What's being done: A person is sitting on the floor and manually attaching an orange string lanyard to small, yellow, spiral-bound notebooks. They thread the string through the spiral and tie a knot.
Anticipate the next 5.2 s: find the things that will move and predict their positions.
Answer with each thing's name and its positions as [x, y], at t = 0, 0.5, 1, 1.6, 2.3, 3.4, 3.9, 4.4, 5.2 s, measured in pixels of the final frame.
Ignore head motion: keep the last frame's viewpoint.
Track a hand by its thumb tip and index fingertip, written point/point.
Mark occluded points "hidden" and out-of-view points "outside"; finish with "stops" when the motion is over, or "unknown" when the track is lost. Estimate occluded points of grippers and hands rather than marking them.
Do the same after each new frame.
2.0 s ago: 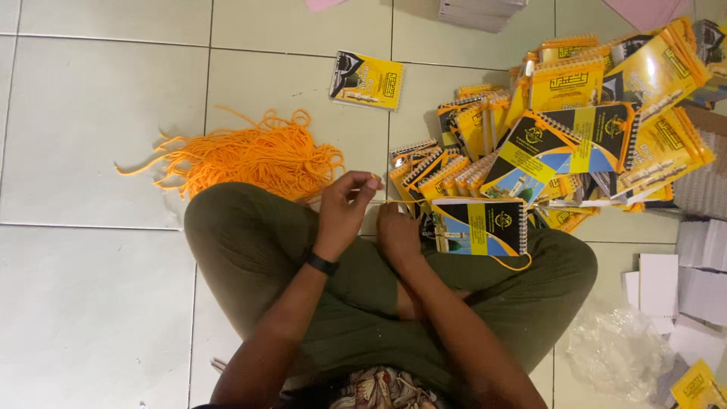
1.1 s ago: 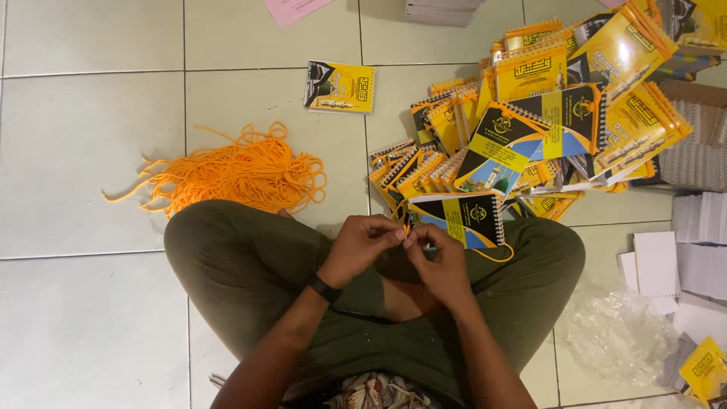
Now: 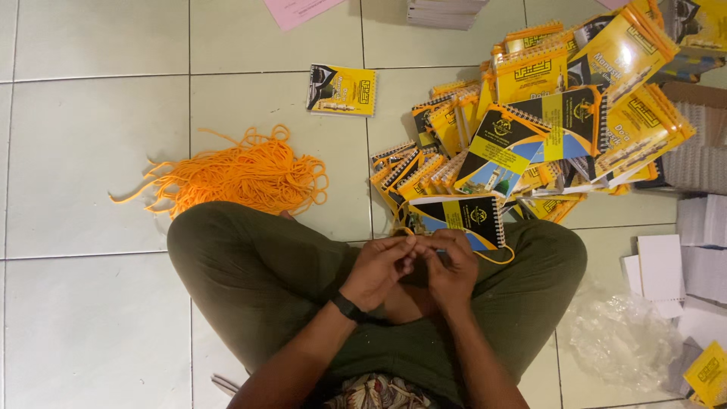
blue and black spiral notebook: [457, 223] [457, 223] [457, 223] [457, 223] [457, 223] [457, 223] [457, 223] [460, 226] [436, 231]
orange string lanyard: [410, 235] [409, 237] [416, 237] [412, 234] [420, 232] [415, 234] [408, 266] [396, 278] [521, 284]
left hand: [416, 243]/[422, 248] [414, 247]/[410, 245] [410, 238]/[419, 240] [411, 235]/[418, 231] [417, 238]/[416, 237] [409, 249]/[414, 239] [404, 277]/[393, 279] [425, 253]/[417, 250] [430, 299]/[411, 254]
right hand: [419, 249]/[422, 246] [421, 242]/[418, 248] [433, 234]/[428, 238] [424, 237]/[420, 236] [424, 241]/[417, 240] [416, 242]/[413, 245] [409, 266]/[411, 279] [407, 285]/[405, 280] [624, 331]/[620, 319]

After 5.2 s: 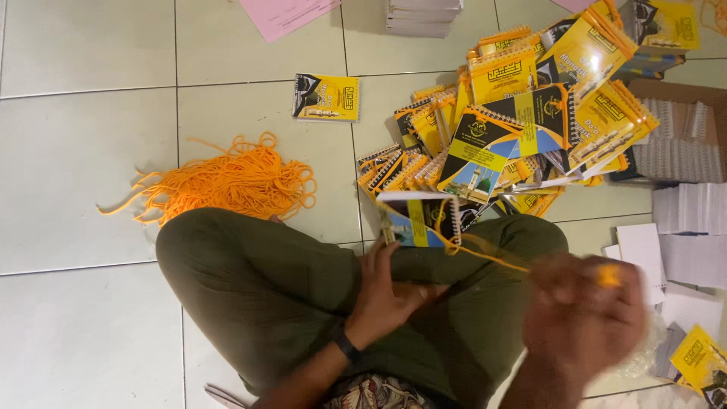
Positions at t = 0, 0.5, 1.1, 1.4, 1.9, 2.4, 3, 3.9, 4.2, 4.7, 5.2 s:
blue and black spiral notebook: [420, 220] [427, 206] [357, 297] [416, 402] [346, 258] [379, 306] [354, 263] [358, 270] stops
orange string lanyard: [500, 261] [560, 285] [479, 277] [428, 291] [377, 230] [376, 255] [320, 222] [345, 238] [345, 238] [340, 242] [351, 236]
left hand: [420, 289]/[400, 247] [417, 212]/[409, 198] [339, 276]/[350, 254] [443, 371]/[437, 371] [335, 222]/[344, 215] [397, 277]/[375, 292] [359, 252]/[363, 236] [361, 253]/[363, 246] [366, 252]/[359, 245] [366, 248]/[354, 239] [362, 242]/[360, 233]
right hand: [593, 294]/[591, 287] outside [585, 226]/[597, 245] [420, 170]/[421, 189] [507, 229]/[490, 231] [372, 244]/[374, 247] [364, 255]/[364, 245] [379, 261]/[380, 250] [377, 260]/[378, 256] [371, 263]/[373, 250] [367, 261]/[367, 259]

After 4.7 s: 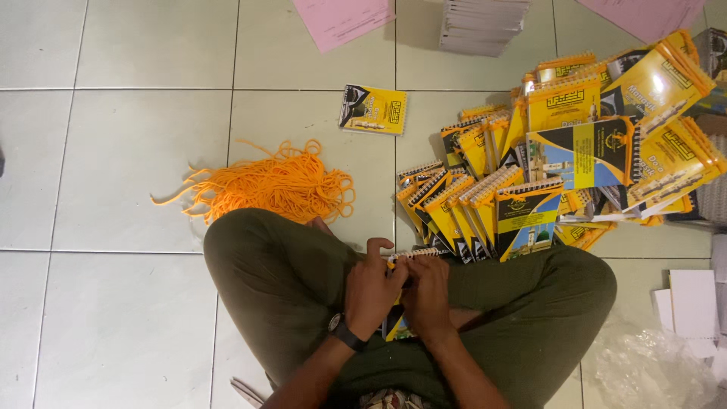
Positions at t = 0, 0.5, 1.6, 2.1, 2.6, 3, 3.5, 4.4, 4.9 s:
blue and black spiral notebook: [402, 295] [402, 296] [410, 296] [408, 299] [407, 294] [416, 284] [607, 130] [593, 123] [593, 123]
orange string lanyard: [395, 265] [407, 269] [409, 269] [409, 273] [419, 267] [416, 255] [653, 104] [639, 106] [639, 106]
orange string lanyard: hidden hidden hidden hidden hidden hidden hidden [395, 230] [555, 263]
left hand: [405, 265]/[393, 255] [403, 260]/[402, 251] [408, 274]/[411, 260] [399, 282]/[410, 248] [394, 274]/[406, 276] [391, 266]/[399, 248] [344, 199]/[341, 196] [386, 215]/[402, 210] [375, 197]/[378, 202]
right hand: [406, 279]/[410, 268] [405, 279]/[404, 276] [416, 268]/[412, 282] [416, 282]/[410, 278] [397, 288]/[398, 286] [416, 287]/[431, 268] [580, 184]/[620, 171] [391, 259]/[382, 256] outside/[726, 336]

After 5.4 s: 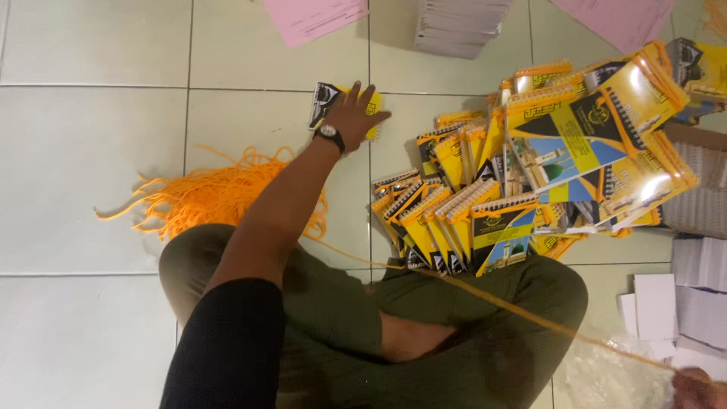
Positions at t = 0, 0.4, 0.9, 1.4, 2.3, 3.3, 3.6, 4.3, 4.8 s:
yellow spiral notebook: [344, 111] [331, 127] [344, 179] [344, 189] [375, 337] [370, 330] [371, 329] [373, 326] [363, 334]
orange string lanyard: [488, 298] [471, 291] [381, 276] [394, 281] [425, 304] [420, 305] [423, 306] [426, 294] [413, 292]
left hand: [358, 135]/[389, 112] [343, 157]/[366, 119] [340, 175]/[344, 165] [351, 196]/[350, 185] [375, 330]/[391, 309] [372, 329]/[387, 307] [370, 329]/[384, 306] [375, 330]/[388, 308] [372, 337]/[374, 326]
right hand: [713, 397]/[698, 387] [493, 293]/[497, 282] [458, 276]/[453, 278] [469, 276]/[465, 274] [453, 318]/[450, 310] [442, 317]/[439, 311] [438, 323]/[433, 320] [396, 334]/[418, 276] [364, 347]/[386, 284]

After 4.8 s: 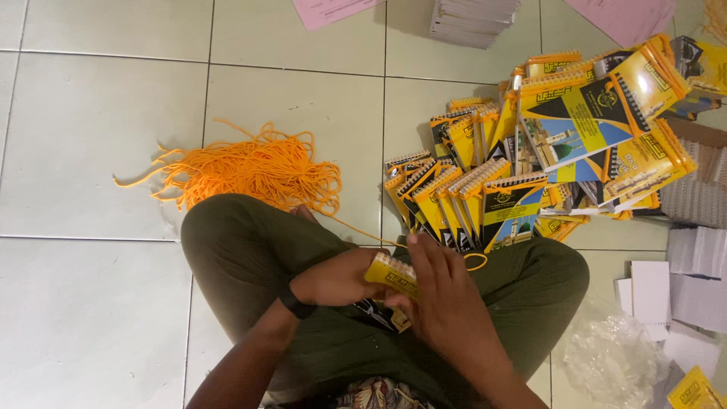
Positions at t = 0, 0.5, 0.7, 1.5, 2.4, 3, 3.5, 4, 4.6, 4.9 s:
yellow spiral notebook: [389, 290] [389, 290] [388, 291] [392, 289] [443, 236] stops
orange string lanyard: [437, 252] [439, 250] [440, 253] [425, 250] [356, 196] [414, 267] [394, 270] [428, 269] [437, 261] [439, 265]
left hand: [393, 298]/[395, 288] [401, 300]/[401, 284] [391, 302]/[401, 286] [389, 260]/[400, 261] unknown
right hand: [388, 304]/[412, 243] [393, 297]/[411, 248] [390, 301]/[405, 250] [413, 308]/[416, 272] [484, 275]/[498, 246] [481, 286]/[480, 271] [426, 279]/[426, 278] [437, 275]/[437, 272] [450, 271]/[447, 266] [438, 275]/[436, 270]

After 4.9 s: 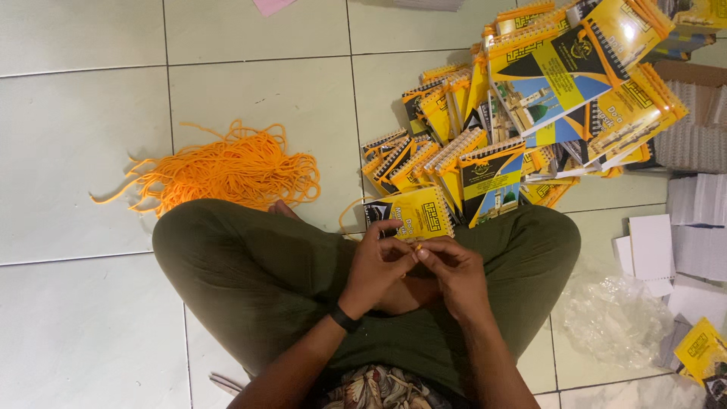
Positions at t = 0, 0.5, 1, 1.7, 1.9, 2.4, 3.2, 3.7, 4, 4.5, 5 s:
orange string lanyard: [417, 247] [422, 241] [431, 252] [421, 240] [423, 236] [421, 230] [428, 232] [417, 236] [413, 238] [411, 244] [416, 255]
left hand: [418, 260]/[402, 229] [417, 253]/[422, 259] [429, 260]/[428, 258] [416, 240]/[422, 233] [418, 240]/[425, 227] [418, 236]/[422, 225] [430, 236]/[422, 230] [415, 242]/[407, 236] [411, 242]/[409, 234] [402, 247]/[409, 232] [415, 278]/[414, 266]
right hand: [416, 257]/[414, 252] [435, 246]/[434, 245] [436, 263]/[433, 263] [426, 236]/[423, 239] [425, 237]/[426, 234] [426, 237]/[423, 234] [431, 238]/[428, 236] [418, 241]/[413, 242] [420, 241]/[414, 244] [415, 249]/[411, 259] [421, 258]/[421, 273]

